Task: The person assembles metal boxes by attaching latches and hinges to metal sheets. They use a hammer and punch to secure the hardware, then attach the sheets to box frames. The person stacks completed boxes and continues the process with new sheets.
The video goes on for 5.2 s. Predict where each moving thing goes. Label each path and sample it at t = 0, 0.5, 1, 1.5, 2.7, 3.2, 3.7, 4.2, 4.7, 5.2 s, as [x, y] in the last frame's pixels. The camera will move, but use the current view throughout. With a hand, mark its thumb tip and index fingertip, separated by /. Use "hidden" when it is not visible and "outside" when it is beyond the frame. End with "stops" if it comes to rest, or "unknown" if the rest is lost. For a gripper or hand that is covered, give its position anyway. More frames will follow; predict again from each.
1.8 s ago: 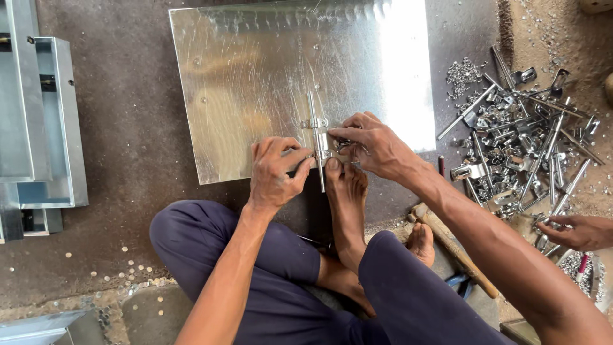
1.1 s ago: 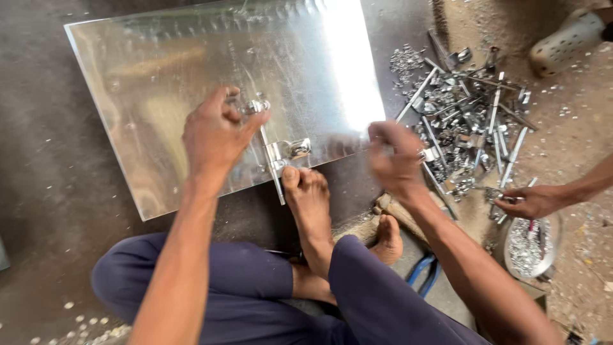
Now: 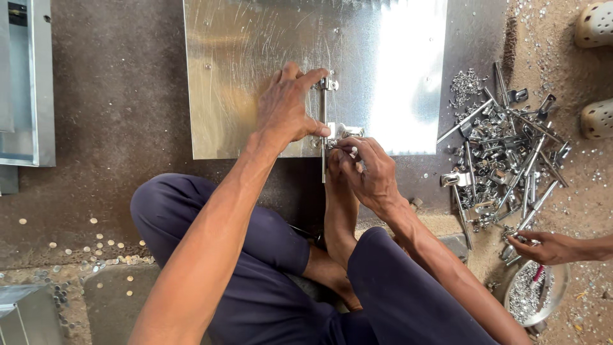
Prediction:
latch bolt rod with hasp: [324, 131] [323, 130] [321, 128] [320, 129] [321, 131] [320, 133] [322, 126] [334, 141] [331, 131] [331, 128]
dark red marking pen: [347, 150] [342, 148] [329, 149] [345, 85] [343, 86] [359, 121] [373, 151] [346, 145] [373, 144] [361, 138]
left hand: [328, 136]/[325, 72] [328, 134]/[326, 72] [328, 133]/[326, 71] [327, 132]/[323, 73] [319, 127]/[326, 79] [325, 131]/[328, 79] [328, 132]/[327, 75] [324, 124]/[322, 103] [349, 141]/[350, 124] [348, 142]/[349, 129]
right hand: [344, 156]/[344, 140] [335, 154]/[335, 140] [328, 151]/[326, 138] [339, 85]/[340, 76] [341, 91]/[338, 81] [327, 96]/[326, 80] [384, 137]/[372, 137] [358, 158]/[350, 152] [373, 152]/[376, 140] [365, 151]/[364, 139]

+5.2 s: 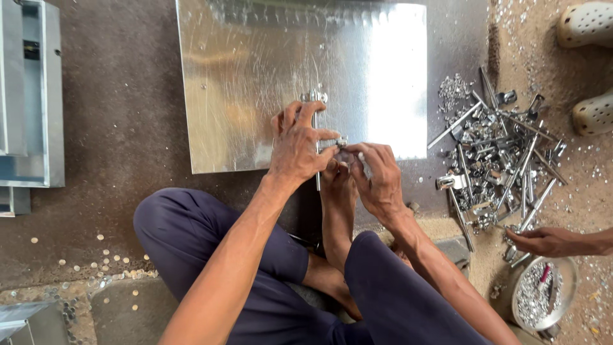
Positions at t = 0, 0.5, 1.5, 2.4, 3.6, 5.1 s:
shiny sheet-metal box lid: [306, 82] [306, 82] [306, 82] [328, 100] [344, 98] [344, 98]
latch bolt rod with hasp: [317, 141] [313, 141] [216, 85] [141, 132] stops
small metal latch bracket: [315, 98] [315, 98] [229, 56] [131, 101] stops
dark red marking pen: [349, 150] [347, 141] [391, 170] stops
wooden-handled hammer: hidden hidden hidden [424, 260] [424, 260] [407, 203]
round-headed steel punch: hidden hidden hidden hidden [291, 251] [345, 157]
small metal latch catch: [341, 142] [340, 143] [405, 169] stops
left hand: [336, 154]/[336, 142] [333, 154]/[335, 139] [224, 86]/[219, 59] [214, 159]/[210, 129] [272, 225]/[278, 215] [349, 159]/[346, 153]
right hand: [352, 162]/[351, 150] [353, 149]/[352, 135] [396, 169]/[402, 164] [448, 151]/[444, 148] [425, 194]/[432, 190] [432, 248]/[422, 252]

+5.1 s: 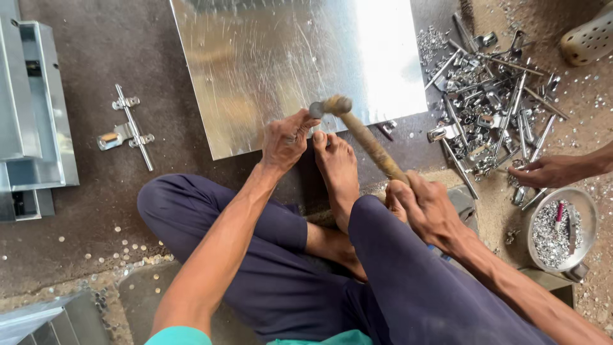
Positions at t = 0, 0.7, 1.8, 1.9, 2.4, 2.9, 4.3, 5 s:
wooden-handled hammer: [372, 146] [407, 171] [399, 148] [426, 161] [408, 147] [401, 118] [409, 135] [425, 92]
round-headed steel punch: [311, 116] [312, 117] [326, 108] [329, 105] [345, 84] [351, 89] [358, 96] [279, 56]
left hand: [315, 117]/[313, 112] [315, 119]/[314, 115] [329, 110]/[329, 104] [327, 113]/[326, 109] [349, 91]/[348, 85] [351, 92]/[350, 84] [354, 98]/[354, 88] [282, 72]/[286, 72]
right hand: [403, 186]/[398, 194] [421, 202]/[419, 205] [413, 187]/[407, 185] [415, 191]/[408, 184] [420, 191]/[417, 197] [429, 165]/[424, 169] [431, 184]/[420, 189] [427, 140]/[425, 161]

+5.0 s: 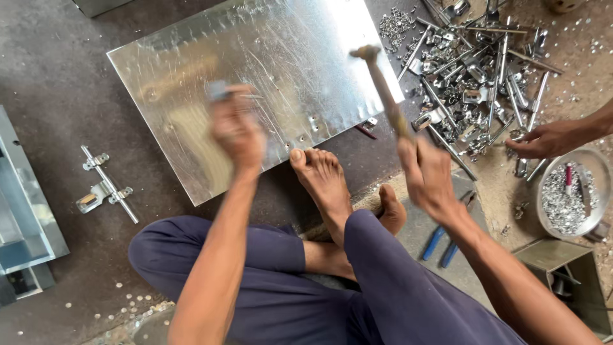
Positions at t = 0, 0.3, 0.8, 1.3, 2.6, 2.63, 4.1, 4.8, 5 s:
shiny sheet-metal box lid: [261, 81] [251, 86] [232, 104] stops
latch bolt rod with hasp: [109, 184] [109, 184] [109, 184] [109, 184] [109, 184] [109, 184] [75, 215] [61, 191] [76, 215]
small metal latch bracket: [120, 196] [120, 196] [120, 196] [120, 196] [120, 196] [120, 196] hidden [81, 215] [82, 284]
wooden-handled hammer: [388, 96] [410, 35] [308, 135] [316, 124] [425, 99] [396, 98] [394, 204] stops
round-headed steel punch: [228, 93] [138, 156] [202, 94] [251, 97] [271, 83] [271, 82] hidden hidden [284, 233]
left hand: [235, 108]/[242, 104] [131, 161]/[136, 161] [205, 105]/[211, 101] [252, 107]/[252, 99] [275, 94]/[274, 86] [276, 94]/[274, 85] [123, 219]/[88, 205] [97, 233]/[59, 232] [89, 258]/[61, 261]
right hand: [399, 144]/[403, 163] [375, 102]/[395, 100] [326, 171]/[340, 180] [335, 160]/[351, 174] [384, 157]/[384, 165] [373, 158]/[375, 165] [396, 122]/[392, 117] [388, 57]/[394, 59] [394, 48]/[398, 48]

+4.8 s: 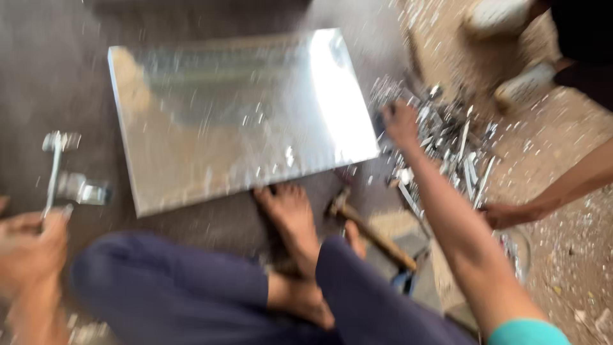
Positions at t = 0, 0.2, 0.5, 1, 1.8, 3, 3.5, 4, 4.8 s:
shiny sheet-metal box lid: [243, 113] [243, 113] [243, 113] [243, 113] [243, 113] [243, 113] [251, 133] [419, 58] [409, 155]
latch bolt rod with hasp: [54, 182] [63, 208] stops
small metal latch bracket: [56, 213] [39, 289] [153, 242] [281, 180] [291, 194] [277, 180] [272, 186] hidden hidden
left hand: [70, 234]/[28, 227] [57, 260]/[24, 260] [153, 251]/[147, 242] [281, 194]/[278, 180] [287, 208]/[283, 193] [261, 178]/[259, 174] [177, 223]/[184, 218] [315, 232]/[355, 243] [301, 240]/[297, 242]
right hand: [383, 114]/[388, 117] [389, 108]/[392, 108] [389, 88]/[392, 85] [409, 117]/[408, 128] [304, 197]/[304, 193] [282, 176]/[279, 163] [271, 212]/[268, 186] [375, 152]/[407, 164] [414, 198]/[408, 193]

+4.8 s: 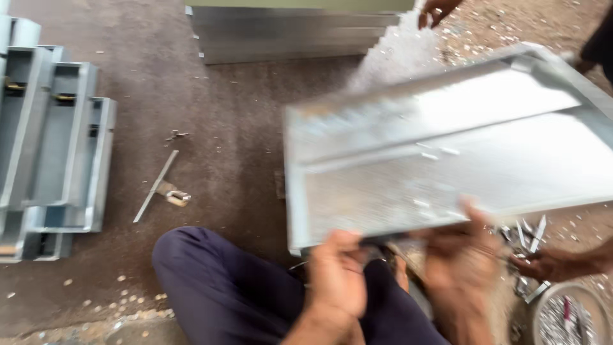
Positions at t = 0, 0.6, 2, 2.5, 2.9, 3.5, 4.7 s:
shiny sheet-metal box lid: [450, 158] [306, 139] [305, 141] [300, 137] [297, 125] [297, 121] [299, 127]
wooden-handled hammer: [383, 222] [383, 222] [383, 222] [383, 222] [395, 229] [331, 180] [324, 177]
left hand: [346, 233]/[342, 235] [303, 188]/[306, 192] [304, 194]/[306, 201] [310, 201]/[311, 201] [310, 190]/[306, 184] [308, 185]/[304, 179] [309, 192]/[301, 181]
right hand: [453, 203]/[449, 202] [349, 186]/[330, 188] [398, 187]/[396, 185] [393, 187]/[394, 189] [403, 239]/[407, 232] [385, 250]/[386, 247] [381, 241]/[387, 246]

